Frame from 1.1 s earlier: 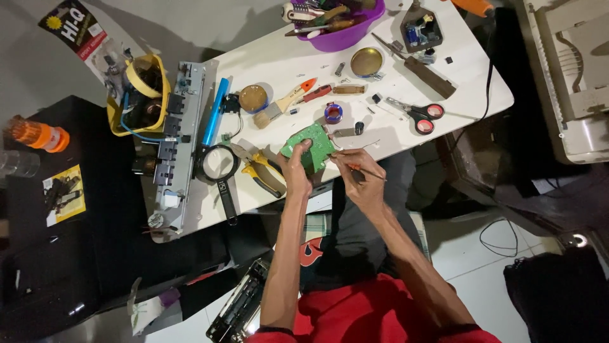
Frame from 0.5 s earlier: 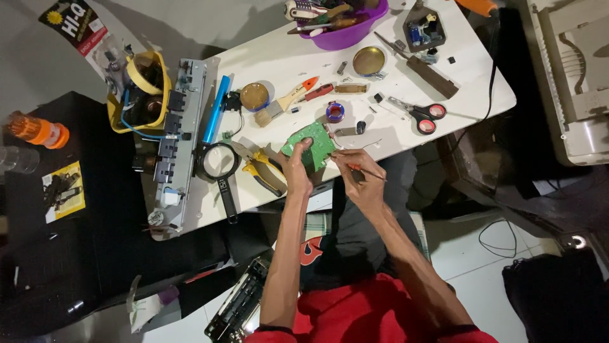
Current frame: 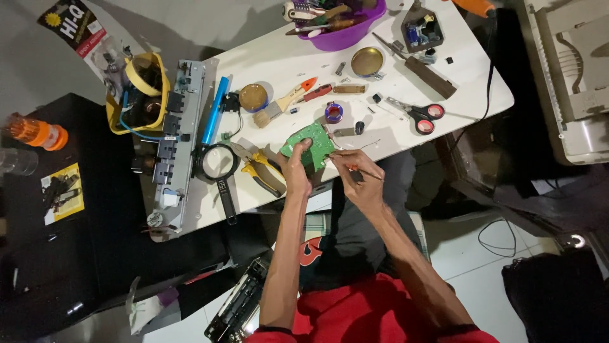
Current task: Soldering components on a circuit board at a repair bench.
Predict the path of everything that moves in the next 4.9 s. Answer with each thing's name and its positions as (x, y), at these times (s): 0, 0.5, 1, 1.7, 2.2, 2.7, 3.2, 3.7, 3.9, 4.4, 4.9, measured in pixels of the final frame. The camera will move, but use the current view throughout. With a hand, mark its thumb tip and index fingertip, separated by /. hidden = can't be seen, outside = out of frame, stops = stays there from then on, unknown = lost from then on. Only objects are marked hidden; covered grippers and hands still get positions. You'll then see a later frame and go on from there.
thin metal pick with orange grip: (356, 168) (357, 167) (357, 167) (361, 167) (362, 167) (361, 167) (361, 168) (363, 168) (363, 167) (359, 164) (372, 156)
right hand: (334, 158)/(331, 157) (333, 157)/(331, 157) (335, 158)/(332, 159) (341, 157)/(340, 157) (343, 158)/(340, 155) (341, 158)/(339, 155) (341, 158)/(339, 155) (343, 158)/(341, 155) (343, 157)/(342, 155) (340, 156)/(339, 155) (352, 151)/(349, 151)

